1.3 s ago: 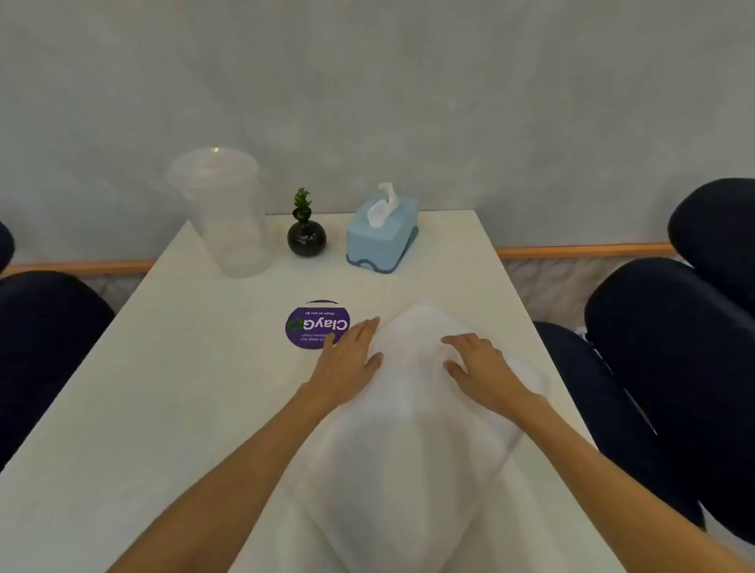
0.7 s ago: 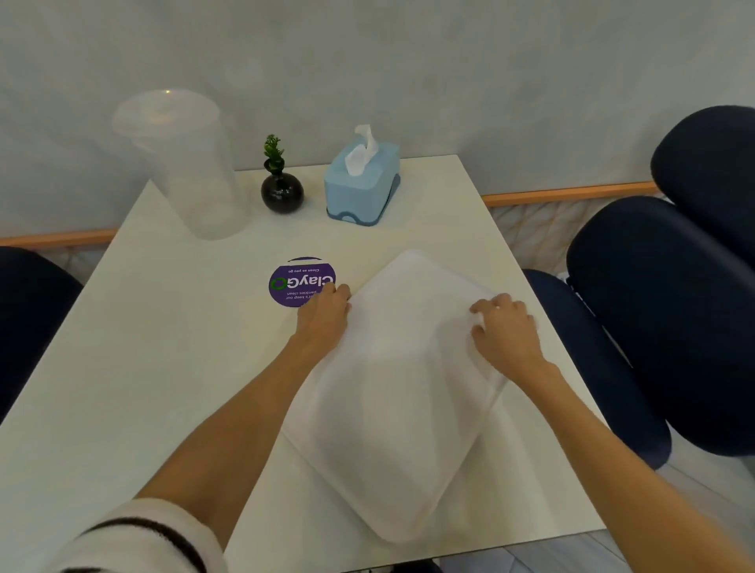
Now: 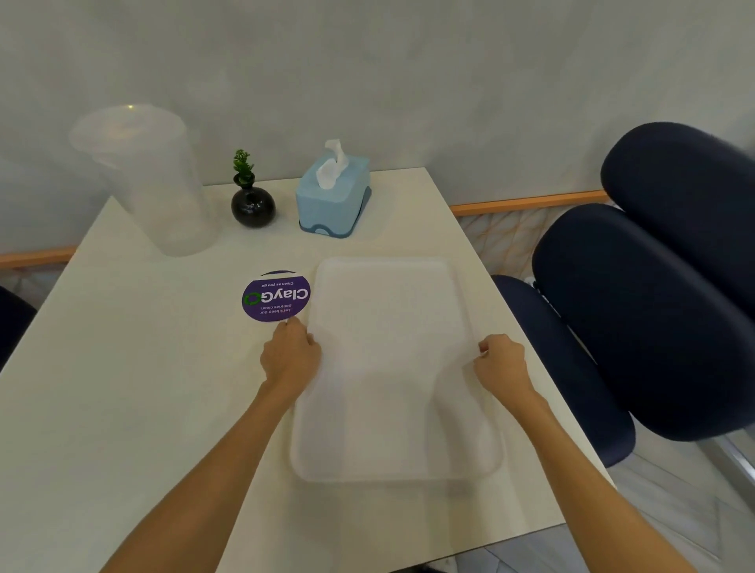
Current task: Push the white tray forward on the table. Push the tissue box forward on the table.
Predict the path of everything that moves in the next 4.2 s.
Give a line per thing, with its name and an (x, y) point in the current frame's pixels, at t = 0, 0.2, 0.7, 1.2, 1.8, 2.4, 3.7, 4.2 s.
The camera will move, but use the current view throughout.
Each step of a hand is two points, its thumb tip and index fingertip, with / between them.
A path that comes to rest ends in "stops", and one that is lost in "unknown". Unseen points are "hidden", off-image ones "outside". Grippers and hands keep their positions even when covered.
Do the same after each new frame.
white plastic tray: (393, 366) (410, 355) (417, 345) (414, 351) (413, 357) (412, 318) stops
light blue tissue box: (334, 196) (334, 196) (334, 196) (334, 196) (334, 196) (337, 197) (376, 183) (377, 177)
left hand: (304, 334)/(297, 335) (322, 332)/(315, 335) (348, 323)/(340, 321) (350, 329)/(341, 327) (344, 311)/(329, 308) (314, 195)/(291, 201) (351, 160)/(348, 174) (347, 152)/(338, 164)
right hand: (490, 362)/(482, 362) (500, 331)/(501, 338) (508, 314)/(517, 316) (503, 318)/(509, 315) (500, 265)/(498, 275) (373, 150)/(378, 148) (400, 162)/(411, 149) (400, 157)/(415, 148)

